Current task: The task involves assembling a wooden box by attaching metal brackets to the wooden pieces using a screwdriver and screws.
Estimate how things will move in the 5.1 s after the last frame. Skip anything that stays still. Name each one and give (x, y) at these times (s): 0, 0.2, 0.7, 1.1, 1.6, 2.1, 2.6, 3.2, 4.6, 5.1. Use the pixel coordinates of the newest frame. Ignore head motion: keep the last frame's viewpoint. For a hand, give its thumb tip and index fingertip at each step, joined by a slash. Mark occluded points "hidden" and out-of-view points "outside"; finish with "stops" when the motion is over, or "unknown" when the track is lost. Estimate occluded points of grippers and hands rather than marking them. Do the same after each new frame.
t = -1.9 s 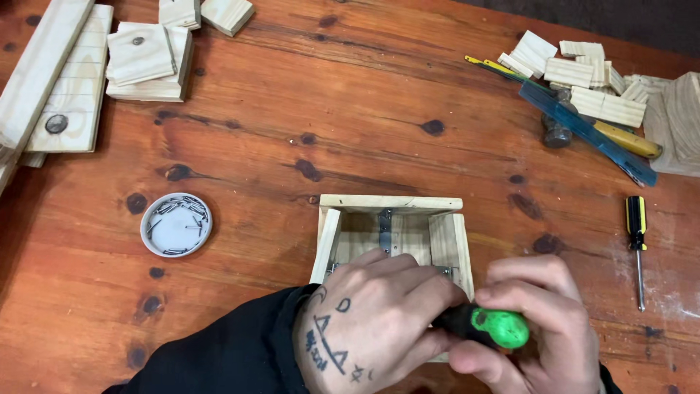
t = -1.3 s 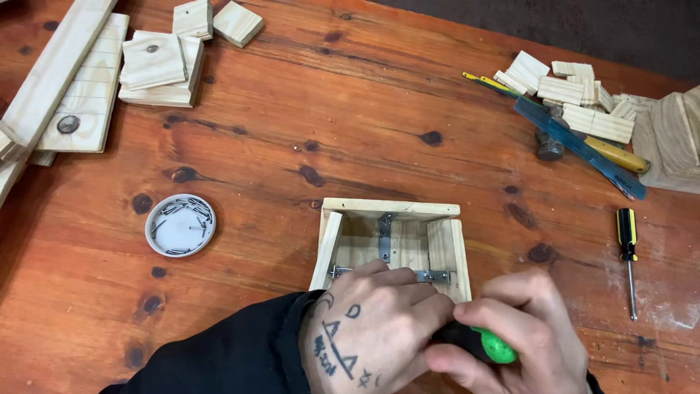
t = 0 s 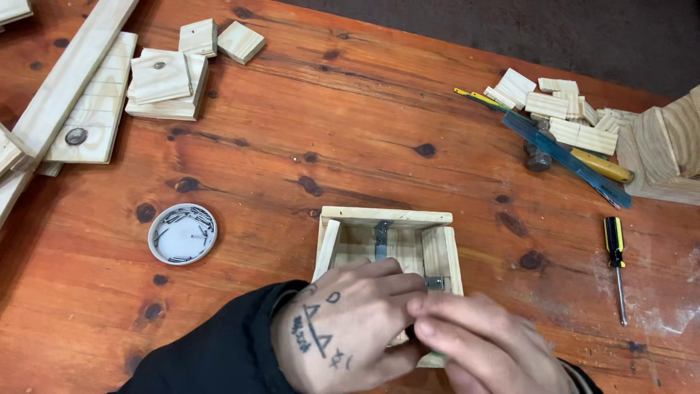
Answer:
green and black screwdriver: (416, 332) (441, 353) (436, 351) (432, 349) (427, 348) (444, 344) (439, 358) (433, 343) (451, 342) (448, 352)
left hand: (424, 344)/(418, 324) (422, 352)/(422, 328) (429, 355)/(434, 323) (429, 359)/(420, 333) (432, 356)/(418, 324) (438, 358)/(427, 321) (426, 364)/(427, 331) (430, 348)/(420, 325) (447, 359)/(431, 316) (435, 358)/(437, 328)
right hand: (437, 359)/(421, 320) (408, 361)/(438, 328) (426, 385)/(423, 330) (438, 372)/(424, 335) (430, 356)/(408, 325) (425, 348)/(448, 319) (433, 381)/(453, 335) (428, 369)/(404, 347) (409, 364)/(464, 310) (414, 374)/(452, 320)

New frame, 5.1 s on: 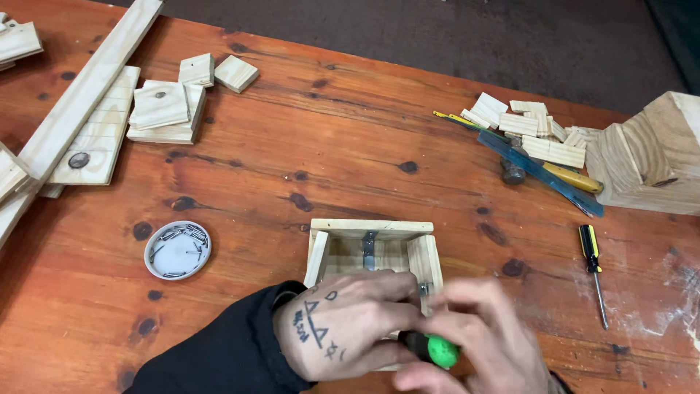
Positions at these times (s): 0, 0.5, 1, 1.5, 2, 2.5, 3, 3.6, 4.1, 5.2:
green and black screwdriver: (430, 347) (426, 343) (420, 341) (426, 343) (432, 309) (439, 336) (425, 317) (419, 316) (406, 315) (394, 283)
left hand: (418, 355)/(421, 328) (422, 359)/(426, 321) (421, 355)/(410, 320) (415, 359)/(408, 325) (416, 371)/(437, 288) (411, 334)/(412, 312) (410, 322)/(418, 292) (406, 321)/(413, 292) (406, 324)/(399, 300) (368, 291)/(374, 282)
right hand: (400, 371)/(432, 317) (407, 376)/(415, 315) (413, 363)/(417, 312) (394, 345)/(424, 314) (413, 327)/(433, 290) (409, 357)/(427, 295) (405, 336)/(421, 267) (398, 339)/(412, 269) (413, 332)/(403, 282) (368, 290)/(387, 257)

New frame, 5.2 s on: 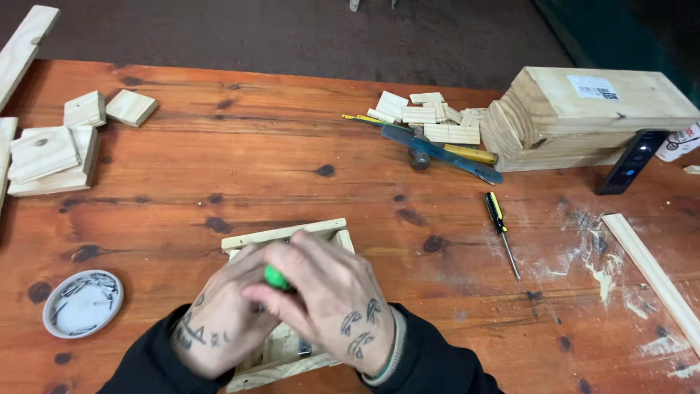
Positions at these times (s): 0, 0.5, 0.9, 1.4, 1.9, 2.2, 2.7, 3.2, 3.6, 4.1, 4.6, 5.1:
green and black screwdriver: (276, 279) (288, 280) (282, 279) (301, 286) (304, 291) (296, 281) (298, 290) (315, 284) (309, 269) (302, 265) (277, 297) (293, 284)
left hand: (285, 296)/(288, 285) (289, 296)/(308, 292) (305, 291)/(308, 290) (303, 301)/(306, 287) (303, 306)/(304, 290) (304, 306)/(304, 293) (306, 310)/(311, 286) (320, 301)/(319, 268) (315, 305)/(318, 269) (311, 304)/(310, 287) (309, 306)/(309, 290) (309, 296)/(304, 272)
right hand: (248, 291)/(266, 256) (251, 297)/(275, 266) (258, 299)/(265, 259) (266, 305)/(290, 268) (270, 302)/(296, 266) (285, 305)/(283, 267) (275, 313)/(284, 272) (282, 288)/(308, 257) (287, 293)/(295, 253) (289, 287)/(293, 248) (282, 305)/(259, 278) (289, 299)/(275, 252)

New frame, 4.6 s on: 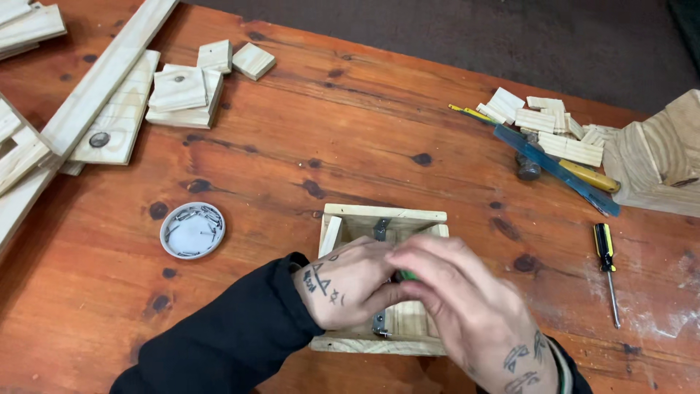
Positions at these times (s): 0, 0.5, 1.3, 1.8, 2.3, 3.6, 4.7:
green and black screwdriver: (404, 276) (428, 269) (681, 327) (461, 260) (444, 263) (442, 259) (517, 234)
left hand: (413, 291)/(410, 275) (425, 283)/(420, 257) (359, 246)/(330, 213) (334, 230)/(322, 222) (333, 232)/(327, 230) (331, 231)/(325, 233) (291, 210)/(276, 226)
right hand: (405, 285)/(391, 252) (420, 283)/(414, 231) (642, 288)/(668, 271) (436, 261)/(460, 251) (433, 265)/(449, 229) (431, 260)/(442, 224) (501, 236)/(506, 209)

